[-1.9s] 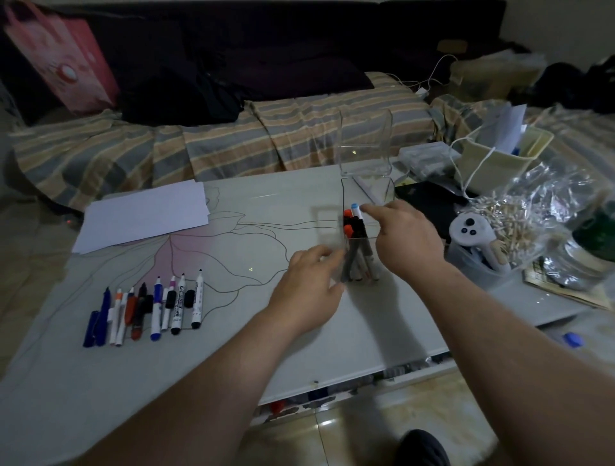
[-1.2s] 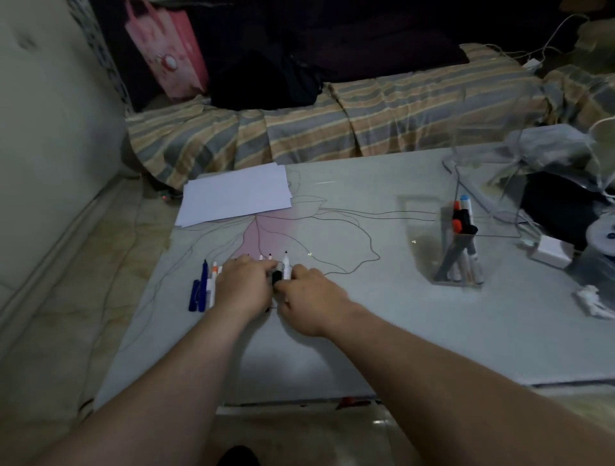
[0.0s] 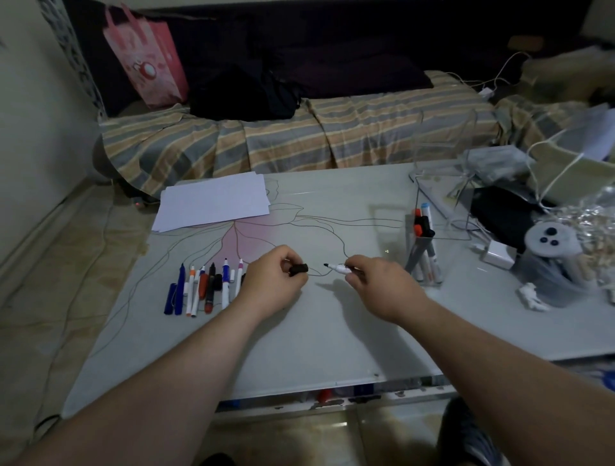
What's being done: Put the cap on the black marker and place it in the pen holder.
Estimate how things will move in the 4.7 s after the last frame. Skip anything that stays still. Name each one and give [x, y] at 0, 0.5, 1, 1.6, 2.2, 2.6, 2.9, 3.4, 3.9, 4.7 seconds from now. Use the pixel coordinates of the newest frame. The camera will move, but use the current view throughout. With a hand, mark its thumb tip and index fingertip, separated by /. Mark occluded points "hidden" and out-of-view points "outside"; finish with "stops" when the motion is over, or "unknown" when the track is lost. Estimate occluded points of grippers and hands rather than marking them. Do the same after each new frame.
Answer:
white-barrel black marker: [346, 271] [343, 252] [342, 260] [396, 251] [448, 241] hidden hidden hidden hidden hidden
black marker cap: [299, 269] [310, 261] [321, 260] [338, 247] [446, 218] hidden hidden hidden hidden hidden
white-barrel black marker: [325, 283] [325, 283] [325, 283] [325, 283] [325, 283] [316, 268] [313, 261] [326, 271] [349, 269] [352, 253]
black marker cap: [251, 279] [251, 279] [251, 279] [251, 279] [251, 279] [251, 279] [263, 281] [282, 284] [305, 272] [312, 257]
left hand: [305, 274]/[303, 267] [310, 272]/[309, 261] [322, 262]/[327, 259] [357, 242]/[350, 252] [415, 276]/[422, 258] [322, 280]/[346, 275] [244, 272]/[256, 257] [288, 299]/[297, 281] [297, 277]/[307, 272] [306, 263]/[315, 251]
right hand: [347, 274]/[347, 272] [344, 255]/[341, 248] [335, 263]/[341, 260] [355, 245]/[356, 248] [460, 228]/[440, 203] [410, 217]/[397, 200] [303, 287]/[298, 271] [333, 287]/[320, 267] [355, 287]/[354, 271] [339, 254]/[342, 251]

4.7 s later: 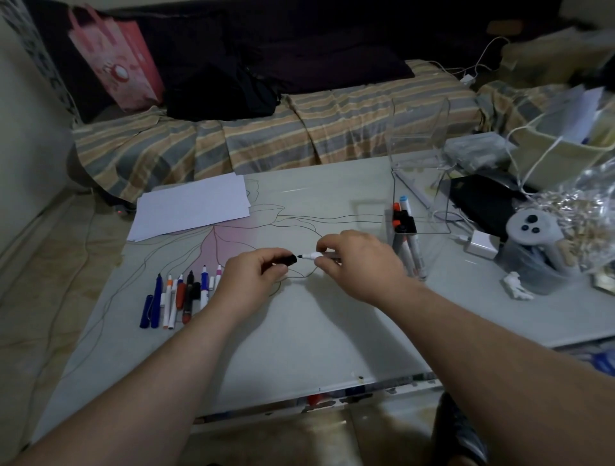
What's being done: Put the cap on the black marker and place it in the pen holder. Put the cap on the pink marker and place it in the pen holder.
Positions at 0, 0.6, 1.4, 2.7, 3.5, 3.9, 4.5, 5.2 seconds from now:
white-barrel black marker: [321, 257] [307, 259] [439, 188] [424, 252] stops
black marker cap: [286, 260] [295, 260] [449, 152] [426, 226] stops
thin white pink marker: [217, 279] [217, 279] [217, 279] [217, 279] [244, 281] [288, 283] [311, 264] [324, 252]
small white marker cap: [211, 283] [211, 283] [211, 283] [211, 283] [222, 278] [245, 271] [287, 258] [284, 257]
thick blue and white marker: [204, 289] [204, 289] [204, 289] [204, 289] [208, 276] [211, 280] [219, 290] [219, 290]
left hand: [284, 266]/[292, 253] [289, 259]/[299, 264] [373, 254]/[373, 252] [261, 278]/[286, 264] [216, 280]/[213, 268] [222, 288]/[242, 268] [287, 260]/[287, 258] [281, 255]/[284, 251]
right hand: [315, 255]/[319, 251] [303, 260]/[311, 259] [437, 175]/[454, 134] [296, 254]/[295, 257] [255, 295]/[258, 288] [308, 294]/[303, 295] [306, 260]/[310, 262] [320, 245]/[322, 250]

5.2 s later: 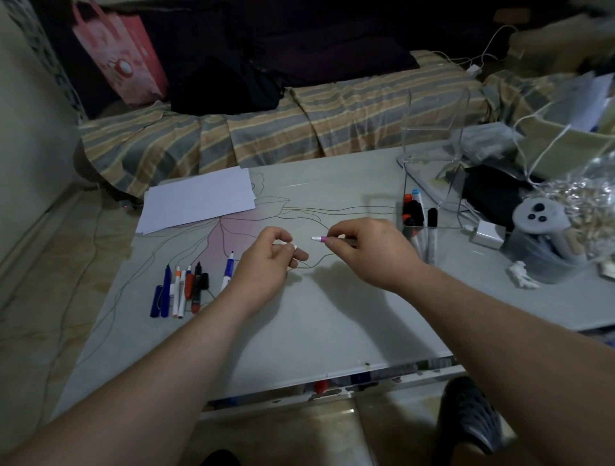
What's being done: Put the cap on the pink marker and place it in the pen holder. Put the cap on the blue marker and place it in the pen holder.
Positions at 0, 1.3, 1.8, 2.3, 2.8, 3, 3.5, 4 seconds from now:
thin white pink marker: [332, 240] [316, 238] [316, 245] [443, 166] [444, 242] hidden hidden hidden
small white marker cap: [291, 247] [303, 240] [307, 245] [440, 143] hidden hidden hidden hidden
thick blue and white marker: [228, 272] [228, 272] [228, 272] [228, 272] [228, 272] [228, 272] [216, 280] [248, 274]
left hand: [288, 245]/[291, 241] [299, 240]/[303, 243] [304, 243]/[306, 249] [382, 249]/[385, 240] [419, 269]/[426, 226] [357, 258]/[372, 246] [189, 283]/[196, 267] [216, 282]/[221, 278]
right hand: [327, 234]/[328, 240] [316, 238]/[319, 236] [313, 241]/[320, 242] [438, 164]/[435, 157] [466, 224]/[446, 213] [444, 207]/[429, 197] [222, 302]/[220, 279] [283, 287]/[277, 281]

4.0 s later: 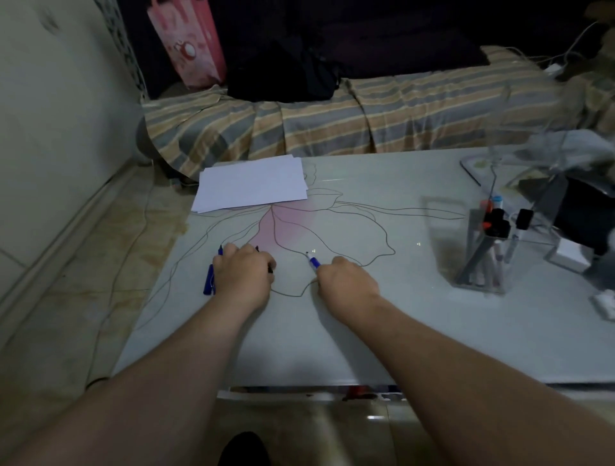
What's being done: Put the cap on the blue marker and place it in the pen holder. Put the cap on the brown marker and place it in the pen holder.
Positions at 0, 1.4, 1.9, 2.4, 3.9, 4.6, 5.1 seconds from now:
thick blue and white marker: [317, 266] [400, 241] [395, 240] [376, 243] hidden [512, 247] [512, 247]
black marker cap: hidden [339, 241] [352, 240] [354, 229] hidden hidden hidden
black-barrel brown marker: [285, 273] [285, 273] [285, 273] [285, 273] [285, 273] [265, 264] [336, 282]
reddish-brown marker cap: [250, 272] [250, 272] [250, 272] [250, 272] [250, 272] [244, 268] [282, 253]
left hand: [268, 269]/[271, 265] [333, 238]/[331, 231] [353, 249]/[357, 231] [342, 211]/[356, 221] [438, 261]/[448, 253] [248, 270]/[243, 268] [282, 281]/[273, 283]
right hand: [335, 283]/[328, 276] [389, 237]/[383, 244] [383, 240]/[383, 233] [368, 242]/[368, 257] [532, 214]/[521, 186] [263, 298]/[262, 275] [348, 291]/[340, 276]

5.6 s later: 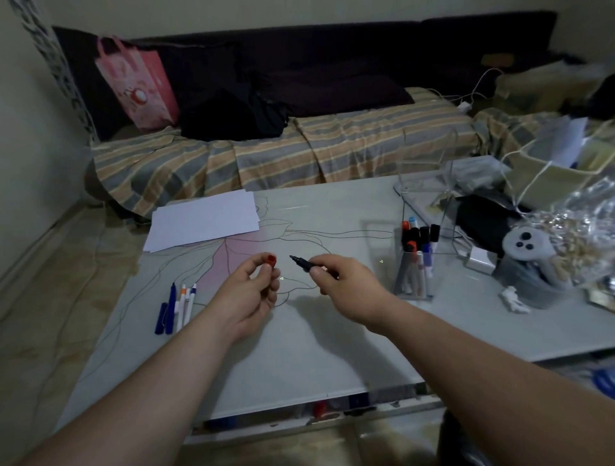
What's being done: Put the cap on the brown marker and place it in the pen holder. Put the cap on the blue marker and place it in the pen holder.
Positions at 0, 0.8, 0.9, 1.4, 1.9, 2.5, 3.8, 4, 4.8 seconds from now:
black-barrel brown marker: [314, 268] [313, 264] [307, 264] [291, 260] [405, 216] hidden hidden hidden hidden
reddish-brown marker cap: [271, 260] [280, 255] [281, 252] [277, 243] [409, 185] hidden [425, 247] stops
thin white blue marker: [189, 306] [189, 306] [189, 306] [189, 306] [189, 306] [189, 306] [211, 304] [221, 302] [280, 314]
left hand: [270, 266]/[276, 257] [283, 248]/[296, 256] [269, 240]/[296, 248] [275, 232]/[290, 230] [348, 240]/[345, 225] [362, 287]/[367, 278] [194, 294]/[202, 292] [203, 303]/[213, 302] [241, 308]/[245, 300]
right hand: [314, 267]/[305, 267] [307, 267]/[311, 269] [303, 266]/[310, 277] [291, 258]/[290, 267] [400, 204]/[404, 181] [465, 256]/[429, 243] [283, 314]/[262, 306] [261, 346]/[246, 334] [286, 329]/[284, 314]

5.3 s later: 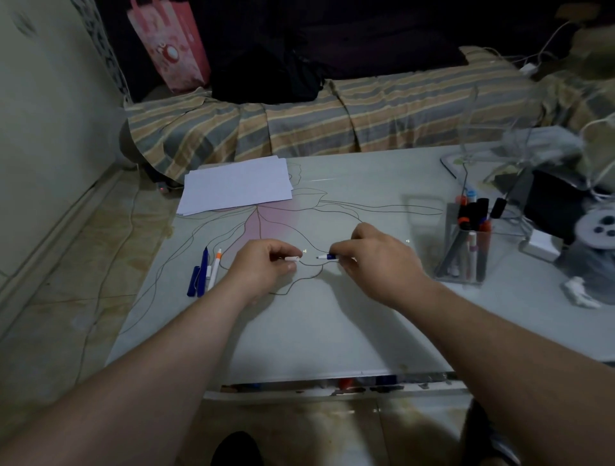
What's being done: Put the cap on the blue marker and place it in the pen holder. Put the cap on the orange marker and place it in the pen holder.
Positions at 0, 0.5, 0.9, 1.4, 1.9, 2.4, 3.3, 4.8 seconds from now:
thin white blue marker: [334, 257] [330, 255] [326, 236] [325, 231] [523, 172] hidden hidden hidden
small white marker cap: [292, 258] [310, 256] [312, 233] [314, 219] [527, 138] hidden hidden hidden
thin white orange marker: [214, 270] [214, 270] [214, 270] [214, 270] [214, 270] [214, 270] hidden [364, 273]
small white marker cap: [209, 272] [209, 272] [209, 272] [209, 272] [209, 272] [209, 272] hidden [313, 267]
left hand: [294, 264]/[301, 254] [311, 262]/[318, 251] [307, 227]/[312, 232] [307, 209]/[322, 212] [454, 224]/[459, 190] [458, 275]/[467, 225] [222, 280]/[237, 260] [311, 270]/[313, 264]
right hand: [341, 253]/[330, 250] [338, 249]/[325, 248] [326, 234]/[332, 245] [325, 224]/[320, 239] [512, 164]/[502, 162] [526, 243]/[487, 227] [308, 267]/[285, 255] [370, 284]/[374, 276]

